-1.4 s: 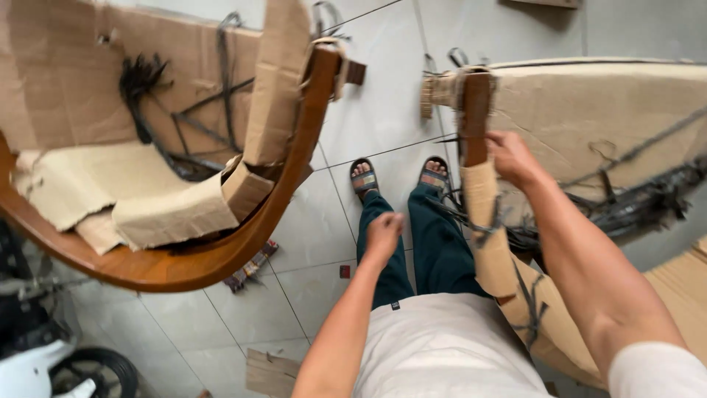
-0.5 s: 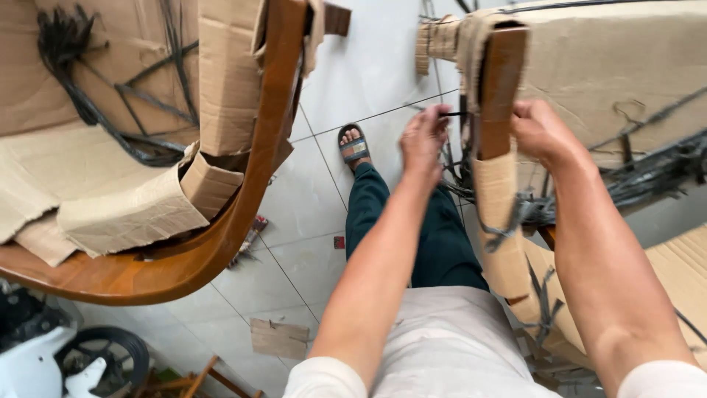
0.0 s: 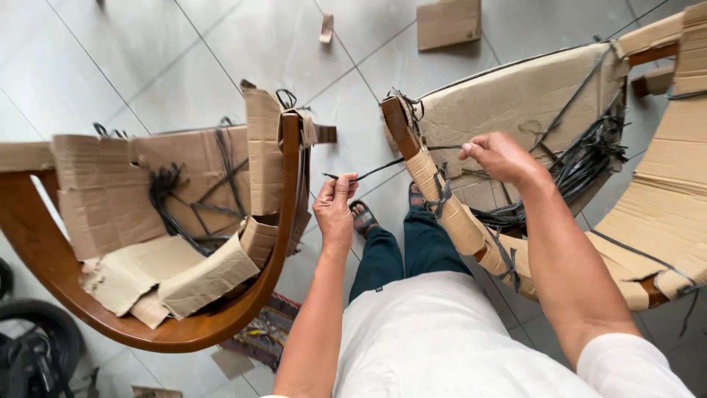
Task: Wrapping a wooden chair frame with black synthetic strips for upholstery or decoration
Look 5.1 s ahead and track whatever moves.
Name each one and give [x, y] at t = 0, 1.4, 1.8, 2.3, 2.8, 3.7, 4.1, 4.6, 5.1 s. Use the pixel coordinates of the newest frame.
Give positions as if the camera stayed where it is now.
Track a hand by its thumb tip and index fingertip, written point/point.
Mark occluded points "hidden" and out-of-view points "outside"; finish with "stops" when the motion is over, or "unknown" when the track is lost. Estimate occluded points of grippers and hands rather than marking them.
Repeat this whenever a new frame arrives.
black synthetic tying strip: [398, 161] [427, 159] [427, 158] [443, 147] [419, 151] [420, 151] [421, 148] [420, 152] [417, 165]
left hand: [348, 176]/[354, 175] [429, 161]/[436, 160] [429, 157]/[433, 160] [421, 150]/[422, 148] [421, 152]/[423, 149] [420, 139]/[424, 149] [424, 138]/[426, 147] [418, 142]/[421, 153] [408, 142]/[406, 137]
right hand: [465, 149]/[461, 162] [433, 157]/[438, 160] [437, 147]/[439, 154] [473, 134]/[472, 143] [431, 162]/[421, 139] [424, 153]/[422, 155] [426, 153]/[423, 150] [427, 159]/[424, 156] [422, 161]/[429, 164]

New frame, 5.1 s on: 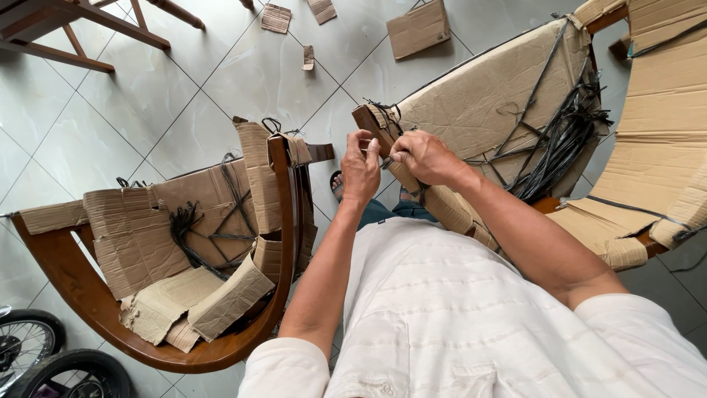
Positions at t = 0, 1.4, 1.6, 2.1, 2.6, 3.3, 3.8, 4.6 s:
black synthetic tying strip: [388, 160] [407, 149] [401, 147] [399, 149] [390, 146] [391, 139] [387, 146] [390, 151]
left hand: [374, 142]/[373, 138] [401, 155]/[401, 149] [399, 153]/[401, 149] [401, 155]/[400, 152] [389, 146]/[384, 140] [391, 156]/[381, 134] [388, 157]/[378, 134] [382, 152]/[385, 152]
right hand: [392, 157]/[399, 158] [422, 144]/[426, 147] [405, 140]/[408, 144] [398, 143]/[394, 147] [397, 149]/[395, 150] [395, 142]/[397, 138] [394, 149]/[389, 145] [393, 152]/[392, 157]

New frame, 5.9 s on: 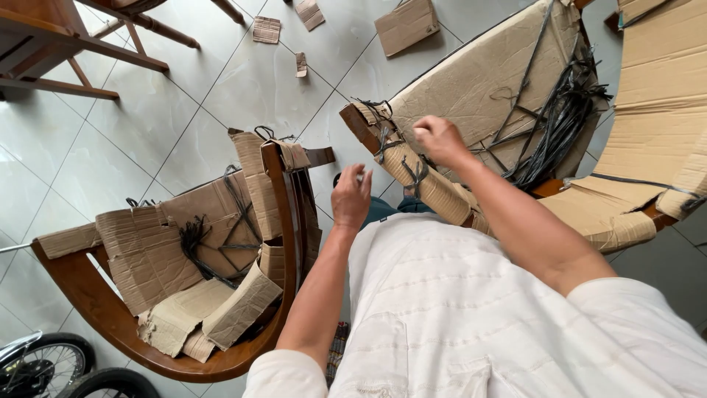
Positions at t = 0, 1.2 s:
left hand: [367, 173]/[366, 173] [373, 263]/[373, 264]
right hand: [417, 134]/[413, 134] [481, 219]/[492, 196]

